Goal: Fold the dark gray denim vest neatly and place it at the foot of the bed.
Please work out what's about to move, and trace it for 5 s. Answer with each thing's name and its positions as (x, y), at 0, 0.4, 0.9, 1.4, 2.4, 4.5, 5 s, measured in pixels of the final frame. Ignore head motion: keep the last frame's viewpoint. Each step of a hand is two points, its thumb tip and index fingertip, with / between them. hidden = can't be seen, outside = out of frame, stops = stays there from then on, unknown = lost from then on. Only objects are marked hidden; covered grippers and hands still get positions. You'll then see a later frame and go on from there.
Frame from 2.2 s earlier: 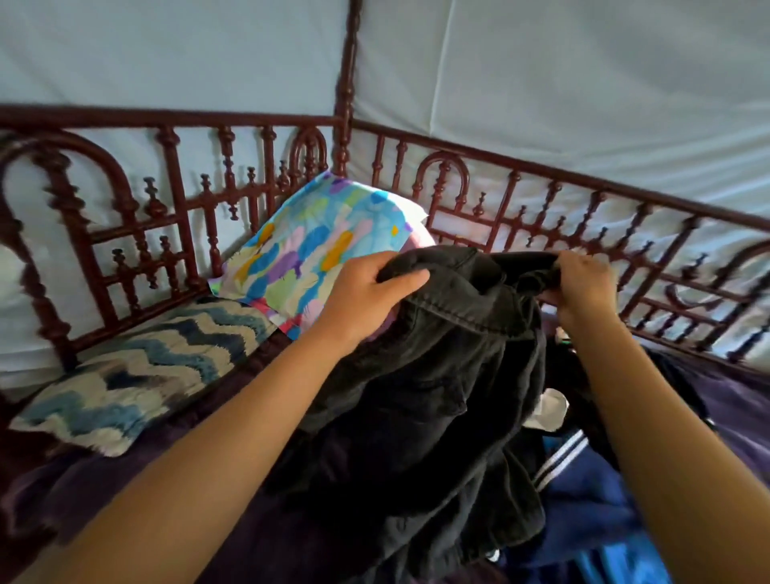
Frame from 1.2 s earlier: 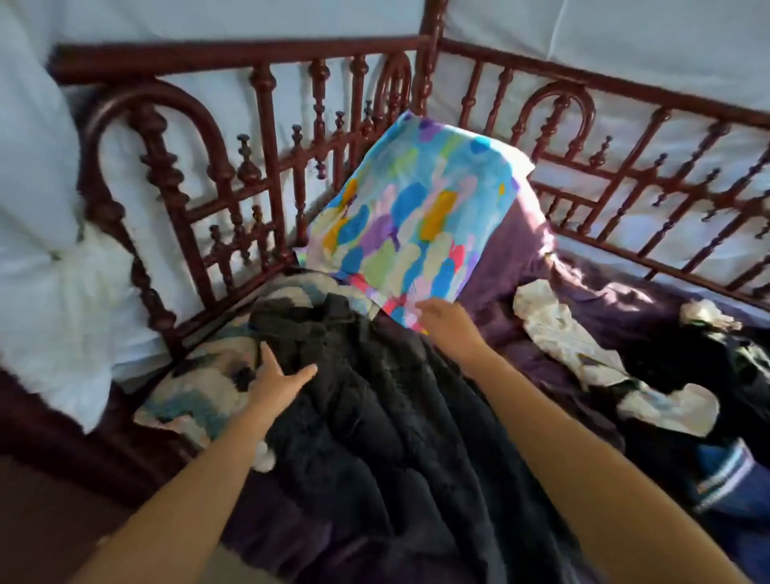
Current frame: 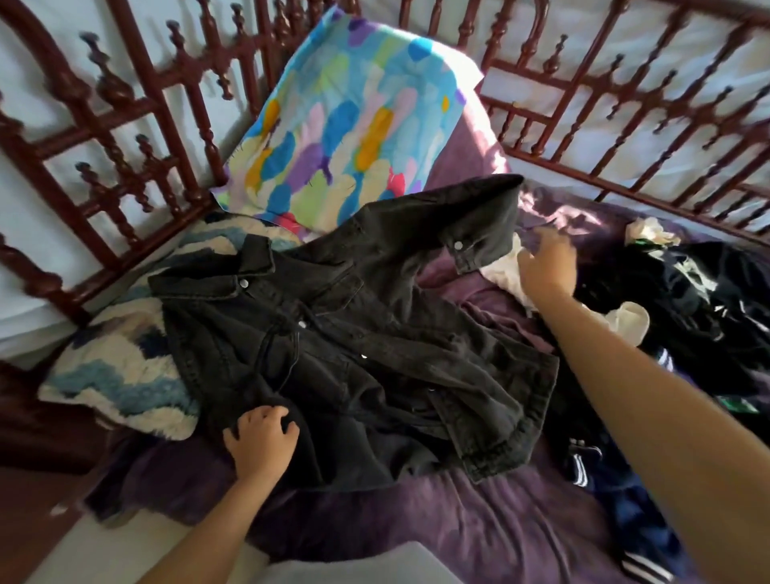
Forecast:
dark gray denim jacket: (355, 343) (346, 352) (333, 348) (340, 366) (351, 382) (358, 355) (367, 361)
left hand: (291, 419)/(285, 409) (244, 448)/(208, 427) (285, 430)/(285, 419) (313, 498)/(309, 481) (310, 565)/(306, 571) (339, 417)/(341, 400) (346, 420)/(371, 382)
right hand: (531, 248)/(535, 235) (359, 490)/(376, 458) (389, 447)/(394, 446) (411, 513)/(422, 492) outside/(490, 581) (492, 485)/(496, 476) (534, 455)/(548, 462)

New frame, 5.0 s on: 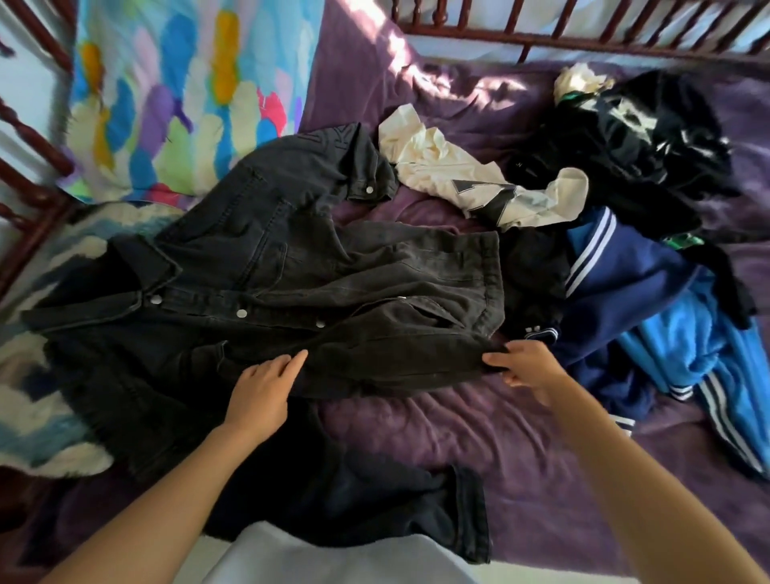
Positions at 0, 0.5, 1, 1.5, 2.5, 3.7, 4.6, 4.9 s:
dark gray denim jacket: (283, 323) (287, 346) (292, 347) (301, 330) (327, 295) (310, 319) (301, 330) (308, 334)
left hand: (282, 388)/(299, 341) (320, 434)/(354, 420) (360, 453)/(351, 428) (355, 331)/(347, 311) (262, 214)/(241, 192) (275, 372)/(290, 342) (287, 281)/(300, 296) (307, 309)/(301, 310)
right hand: (482, 360)/(495, 363) (508, 473)/(515, 490) (514, 439)/(526, 423) (479, 287)/(492, 282) (438, 218)/(454, 194) (317, 210)/(334, 220) (319, 338)/(319, 344) (378, 334)/(369, 332)

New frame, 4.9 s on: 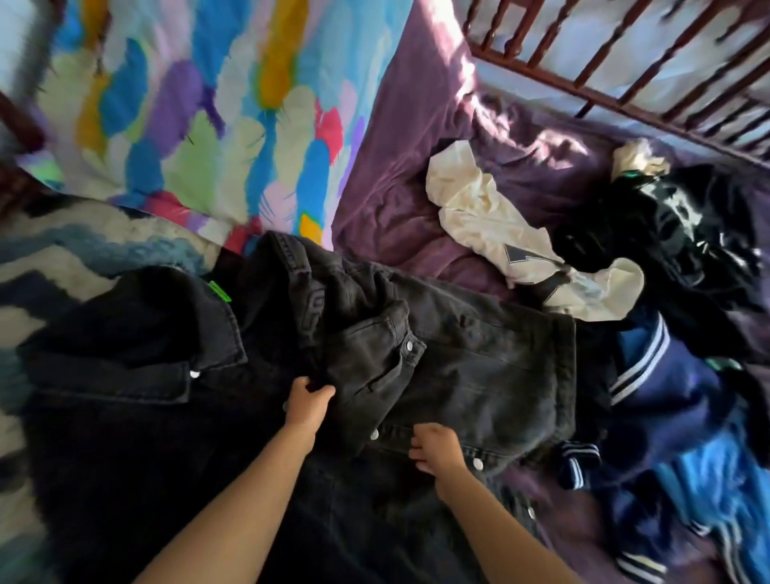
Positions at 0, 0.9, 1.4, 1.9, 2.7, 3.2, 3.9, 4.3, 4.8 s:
dark gray denim jacket: (331, 421) (324, 422) (326, 437) (344, 485) (314, 449) (310, 407) (307, 421) (312, 451) (336, 469)
left hand: (332, 386)/(321, 381) (336, 427)/(326, 422) (406, 512)/(392, 503) (326, 532)/(310, 471) (285, 390)/(268, 375) (308, 232)/(296, 237) (295, 391)/(266, 351) (298, 573)/(286, 511) outside
right hand: (415, 437)/(408, 436) (455, 509)/(463, 517) (477, 526)/(502, 514) outside (394, 554)/(412, 542) (413, 552)/(405, 534) (377, 545)/(389, 516) (412, 551)/(420, 520) outside

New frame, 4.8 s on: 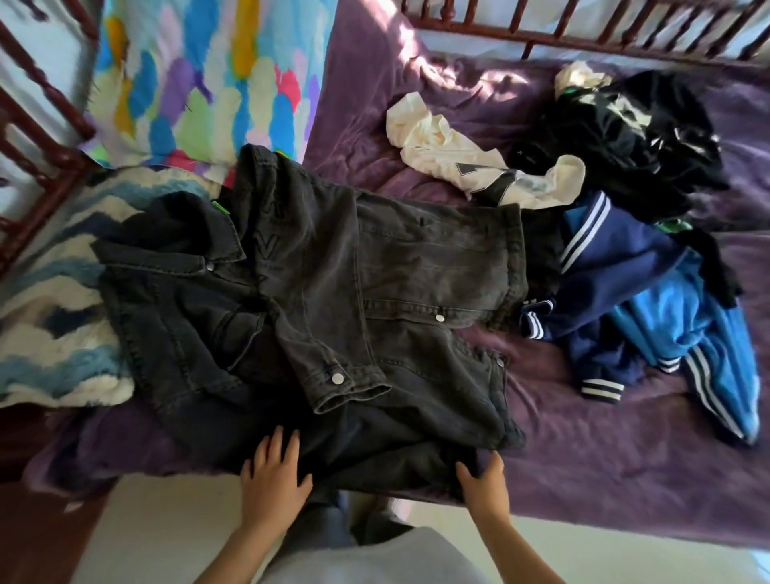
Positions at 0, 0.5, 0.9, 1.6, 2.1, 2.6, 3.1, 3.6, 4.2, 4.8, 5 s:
dark gray denim jacket: (319, 319) (311, 326) (264, 352) (70, 447) (284, 276) (326, 285) (314, 288) (296, 290) (256, 281) (312, 274) (367, 287)
left hand: (313, 463)/(295, 420) (270, 508)/(278, 477) (235, 487)/(253, 461) (72, 503)/(89, 524) (152, 238)/(135, 219) (160, 339)/(138, 314) (116, 359)/(97, 347) (114, 351)/(98, 350) (113, 364)/(106, 347) (225, 313)/(239, 298) (352, 345)/(370, 331)
right hand: (458, 465)/(491, 453) (474, 483)/(475, 474) (455, 440)/(473, 409) (123, 114)/(1, 127) (323, 68)/(354, 4) (336, 351)/(335, 321) (295, 386)/(317, 385) (233, 334)/(244, 323) (142, 269)/(95, 245) (292, 240)/(280, 238) (405, 258)/(410, 272)

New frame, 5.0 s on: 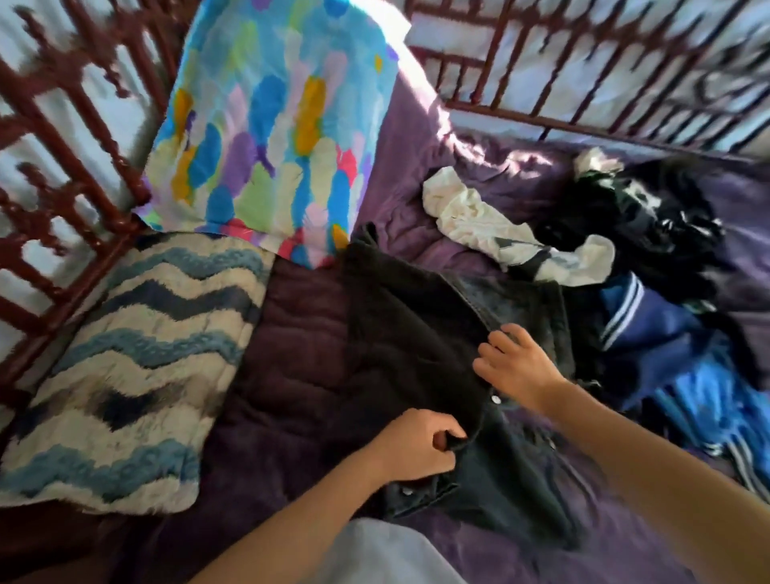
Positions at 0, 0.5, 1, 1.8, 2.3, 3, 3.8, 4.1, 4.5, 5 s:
dark gray denim jacket: (457, 385) (497, 399) (526, 396) (514, 404) (502, 369) (495, 376) (508, 395) (509, 396) (515, 395) (515, 445)
left hand: (450, 450)/(463, 433) (502, 502)/(504, 448) (435, 524)/(476, 486) (485, 399)/(484, 401) (486, 301)/(487, 270) (480, 343)/(475, 316) (415, 449)/(449, 416) (400, 478)/(459, 448) (417, 504)/(445, 459) (420, 506)/(435, 471)
right hand: (497, 358)/(498, 370) (588, 469)/(585, 462) (634, 416)/(612, 405) (560, 333)/(552, 326) (514, 319)/(514, 312) (508, 343)/(519, 327) (514, 514)/(511, 489) outside/(501, 495) (545, 580)/(530, 518) (589, 508)/(556, 471)

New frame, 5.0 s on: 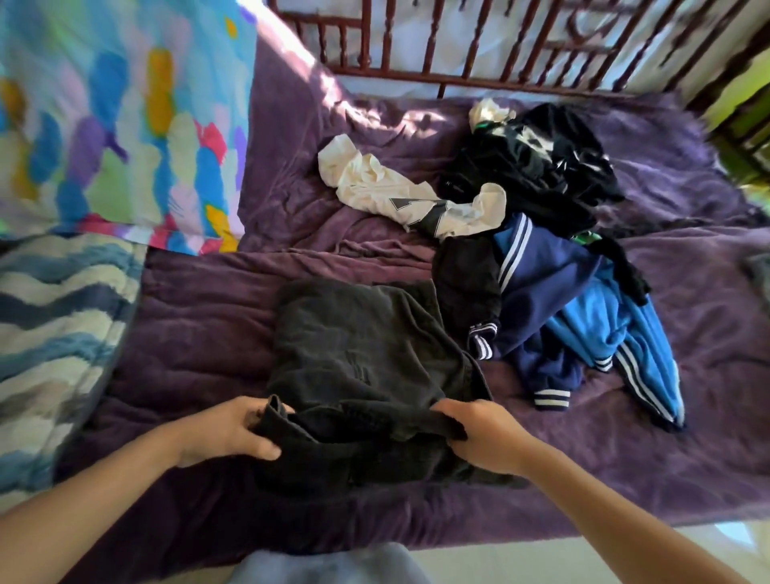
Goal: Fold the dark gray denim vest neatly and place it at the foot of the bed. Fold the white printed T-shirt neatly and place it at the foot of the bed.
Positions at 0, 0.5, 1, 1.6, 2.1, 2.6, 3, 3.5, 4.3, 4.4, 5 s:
dark gray denim jacket: (375, 385) (369, 323) (366, 336) (363, 333) (379, 308) (596, 339) outside outside outside outside outside
left hand: (275, 462)/(297, 427) (282, 259)/(263, 249) (343, 379)/(335, 331) (274, 407)/(311, 347) (278, 365)/(312, 311) (474, 344)/(538, 290) outside outside outside outside outside
right hand: (447, 429)/(420, 402) (423, 242)/(426, 215) (372, 407)/(369, 344) (383, 407)/(372, 366) (409, 361)/(390, 314) (660, 418)/(677, 354) outside outside outside outside outside

